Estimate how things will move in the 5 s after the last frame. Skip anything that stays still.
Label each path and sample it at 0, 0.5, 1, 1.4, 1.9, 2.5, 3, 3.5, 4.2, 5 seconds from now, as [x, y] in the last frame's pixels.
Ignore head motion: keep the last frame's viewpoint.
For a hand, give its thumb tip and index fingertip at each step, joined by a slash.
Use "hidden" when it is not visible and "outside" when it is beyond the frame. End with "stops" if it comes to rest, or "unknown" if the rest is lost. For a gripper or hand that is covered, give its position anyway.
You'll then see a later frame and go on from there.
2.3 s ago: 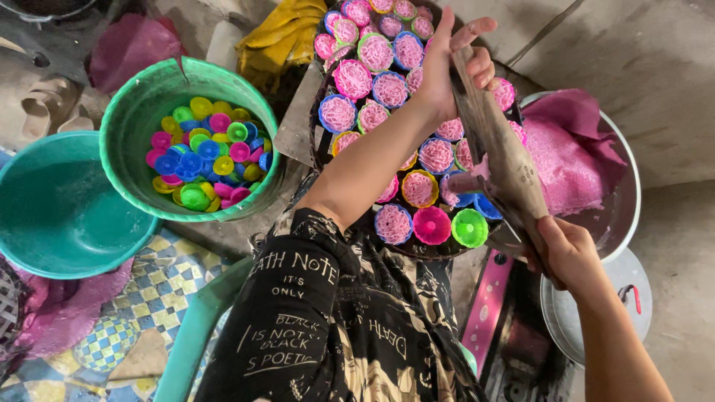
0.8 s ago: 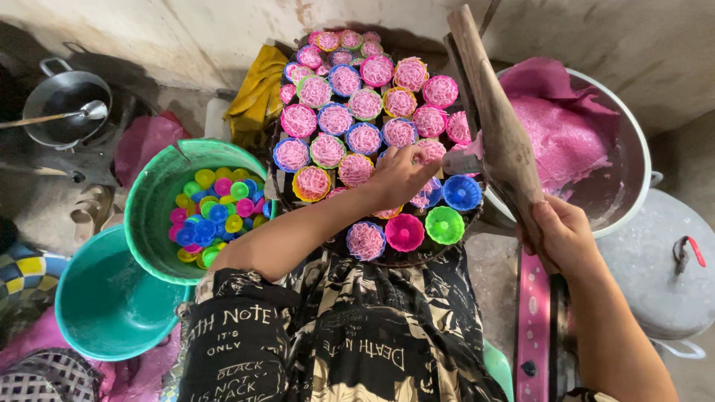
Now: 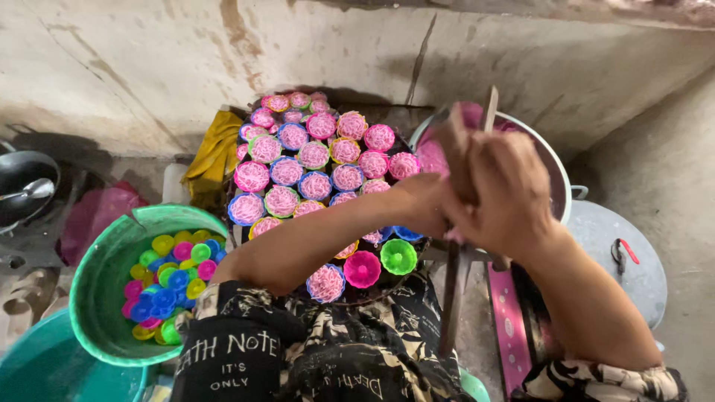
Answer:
dark wooden press half with metal barrel: [463, 229] [415, 180] [384, 97] [395, 97] [387, 116] [384, 120] [392, 127] [404, 127] [423, 137] [487, 168]
wooden press handle with white plunger: [467, 168] [589, 216] [476, 129] [489, 122] [483, 136] [479, 138] [481, 145] [489, 152] [472, 186] [466, 208]
wooden spatula stick: hidden hidden [455, 181] [482, 207] [508, 230] [525, 188] [524, 194] [486, 202] [584, 208] [616, 153]
left hand: [460, 238]/[477, 226] [413, 197]/[414, 177] [427, 116]/[420, 88] [433, 119]/[428, 91] [433, 136]/[428, 108] [429, 140]/[425, 112] [434, 146]/[432, 119] [444, 151]/[443, 121] [436, 164]/[432, 134] [477, 171]/[475, 163]
right hand: [447, 186]/[469, 144] [660, 156]/[702, 126] [474, 167]/[468, 153] [430, 199]/[432, 201] [519, 229]/[526, 236] [547, 216]/[540, 209] [532, 198]/[516, 191] [477, 216]/[474, 204] [635, 239]/[626, 230] [582, 154]/[565, 148]

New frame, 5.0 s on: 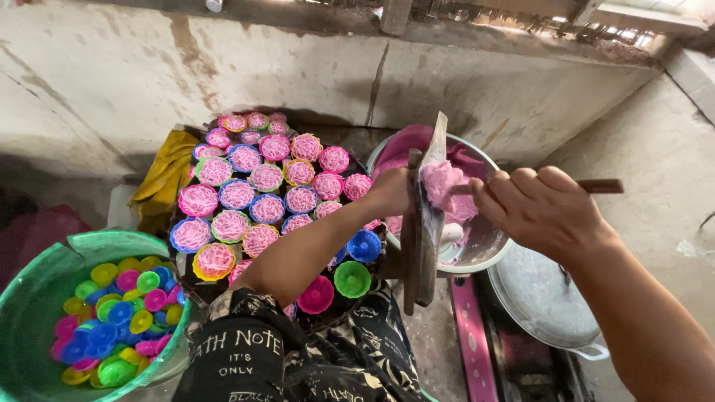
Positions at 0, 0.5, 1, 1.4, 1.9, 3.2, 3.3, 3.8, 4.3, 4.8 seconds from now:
dark wooden press half with metal barrel: [429, 195] [427, 187] [429, 193] [418, 171] [423, 177] [406, 173] [405, 168] [369, 150] [347, 130] [431, 164]
wooden press handle with white plunger: [411, 234] [413, 232] [416, 242] [438, 236] [435, 231] [417, 237] [417, 233] [418, 241] [418, 213] [462, 174]
wooden spatula stick: [525, 188] [528, 181] [519, 187] [516, 168] [512, 197] [471, 217] [476, 220] [505, 211] [464, 246] [480, 229]
left hand: [420, 198]/[418, 190] [422, 195]/[418, 186] [424, 208]/[420, 194] [418, 173]/[415, 165] [427, 176]/[419, 171] [417, 170]/[407, 140] [417, 170]/[415, 146] [393, 181]/[403, 167] [373, 152]/[379, 139] [437, 155]/[438, 134]
right hand: [499, 187]/[485, 182] [557, 189]/[564, 180] [486, 194]/[472, 187] [540, 198]/[541, 186] [521, 213]/[532, 202] [485, 233]/[490, 224] [493, 237]/[496, 227] [516, 231]/[516, 224] [477, 257]/[477, 253] [492, 249]/[488, 246]

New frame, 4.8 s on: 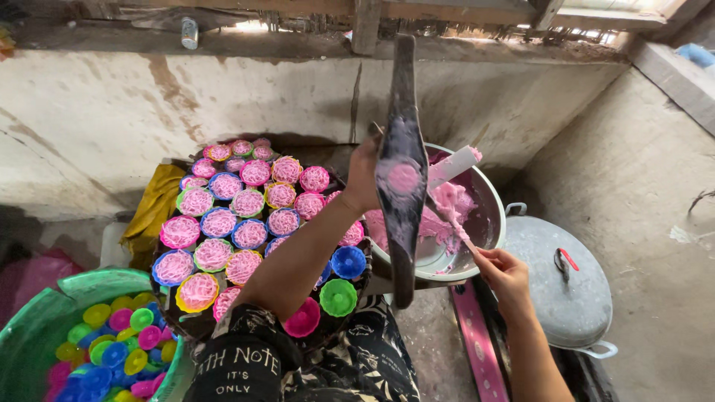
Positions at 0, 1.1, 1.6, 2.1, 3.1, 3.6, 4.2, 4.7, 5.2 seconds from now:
dark wooden press half with metal barrel: [402, 176] [313, 157] [265, 200] [288, 249] [302, 307] [320, 245] [322, 257] [325, 261] [290, 267]
wooden press handle with white plunger: [433, 184] [366, 159] [351, 278] [352, 232] [406, 268] [352, 216] [350, 234] [353, 237] [318, 240]
wooden spatula stick: [464, 237] [457, 254] hidden hidden hidden hidden hidden hidden hidden
left hand: [406, 167]/[406, 147] [346, 157]/[335, 138] [285, 247]/[297, 191] [282, 265]/[286, 243] [244, 229]/[246, 133] [227, 132]/[264, 129] [218, 152]/[249, 158] [218, 144]/[254, 148] [171, 156]/[210, 151]
right hand: [478, 255]/[474, 252] [463, 241]/[473, 234] [416, 273]/[351, 246] [339, 285]/[367, 201] [409, 317]/[342, 292] [400, 259]/[374, 251] [414, 281]/[404, 268] [426, 294]/[405, 271] [389, 280]/[366, 275]

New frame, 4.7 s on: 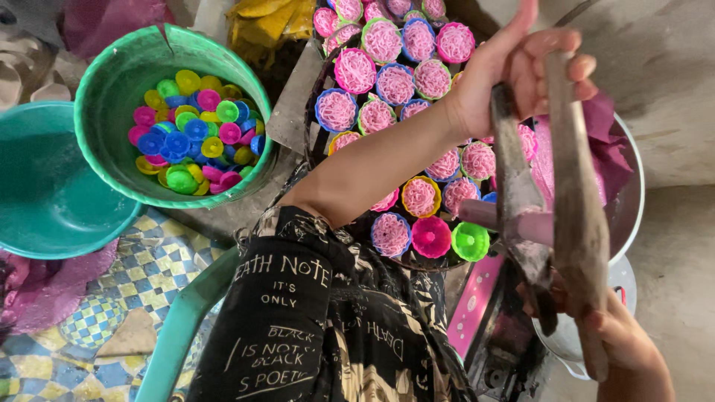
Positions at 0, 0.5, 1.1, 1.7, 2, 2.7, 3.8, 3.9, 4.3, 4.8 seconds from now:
dark wooden press half with metal barrel: [518, 220] [485, 206] [471, 191] [531, 215] [551, 227] [537, 215] [577, 219] [588, 223] [698, 245] [544, 235]
wooden press handle with white plunger: [579, 223] [546, 205] [516, 190] [603, 221] [602, 230] [572, 216] [607, 224] [621, 221] outside [633, 333]
left hand: [521, 6]/[572, 48] outside/[528, 20] outside outside/[572, 57] [585, 32]/[650, 47] [541, 30]/[582, 51] [577, 55]/[621, 102] [582, 220]/[629, 190] [647, 227]/[662, 218] [506, 225]/[519, 216]
right hand: [602, 318]/[554, 262] [576, 284]/[517, 241] [543, 258]/[514, 250] [643, 320]/[541, 270] [632, 288]/[574, 277] [592, 269]/[569, 281] [603, 307]/[567, 278] [601, 302]/[568, 277] outside [686, 295]/[703, 275]

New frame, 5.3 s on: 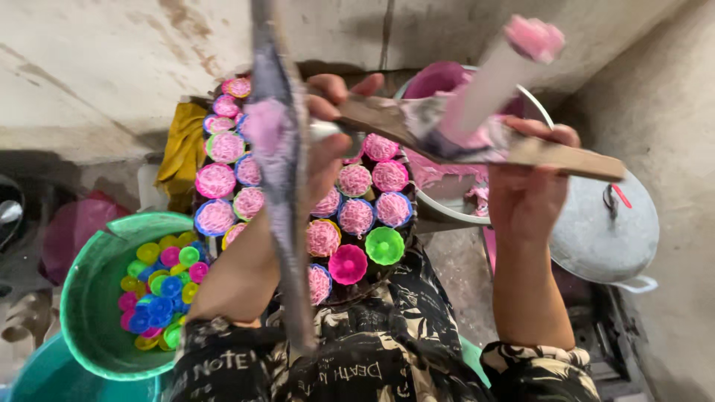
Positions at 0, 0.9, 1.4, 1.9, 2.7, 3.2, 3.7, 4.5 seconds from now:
dark wooden press half with metal barrel: [274, 134] [311, 115] [326, 115] [333, 108] [328, 118] [363, 141] [478, 164] [476, 130]
wooden press handle with white plunger: [460, 130] [445, 135] [453, 134] [456, 130] [452, 140] [446, 181] [462, 210] [452, 187]
wooden spatula stick: hidden [516, 202] [503, 161] [478, 178] [481, 190] [540, 176] [604, 132] [651, 94]
left hand: [346, 150]/[336, 121] [360, 132]/[351, 110] [375, 135]/[365, 110] [382, 131]/[370, 109] [381, 143]/[371, 114] [403, 161]/[401, 139] [459, 168]/[466, 155] [468, 148]/[459, 133]
right hand: [544, 167]/[555, 136] [477, 197]/[476, 188] [480, 163]/[467, 163] [459, 180]/[445, 178] [459, 192]/[456, 191] [557, 184]/[556, 180] [618, 140]/[617, 122] [605, 105]/[628, 87]

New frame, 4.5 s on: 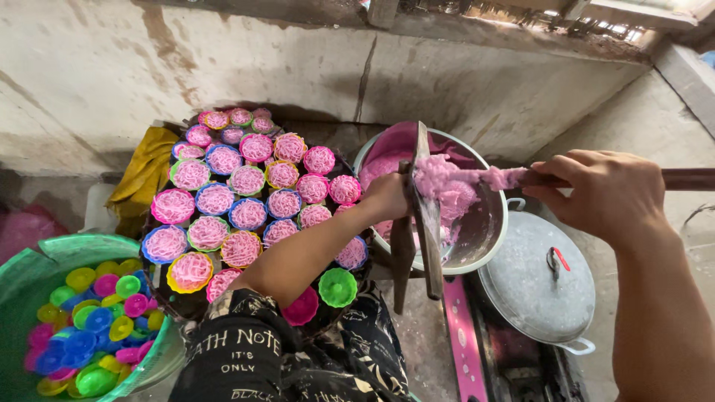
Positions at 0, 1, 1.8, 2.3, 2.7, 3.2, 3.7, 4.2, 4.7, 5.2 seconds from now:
dark wooden press half with metal barrel: [426, 190] [433, 201] [424, 193] [424, 180] [431, 186] [403, 172] [341, 142] [304, 249] [301, 255] [358, 256]
wooden press handle with white plunger: [402, 240] [392, 250] [418, 255] [411, 233] [408, 240] [401, 249] [403, 241] [422, 249] [377, 250] [460, 299]
wooden spatula stick: [559, 179] [535, 191] [454, 207] [482, 227] [477, 211] [464, 230] hidden hidden hidden hidden
left hand: [417, 206]/[411, 191] [423, 214]/[411, 200] [425, 199]/[424, 186] [418, 191]/[413, 180] [424, 195]/[420, 187] [402, 178]/[399, 175] [381, 180]/[390, 150] [308, 270]/[317, 236] [297, 272]/[301, 228] [340, 283]/[346, 259]
right hand: [525, 184]/[542, 170] [477, 202]/[488, 193] [464, 223]/[462, 220] [470, 226]/[485, 219] [473, 216]/[485, 212] [475, 240]/[479, 233] [461, 239]/[428, 231] [467, 266]/[404, 238] [400, 268]/[360, 234] [425, 315]/[475, 253]

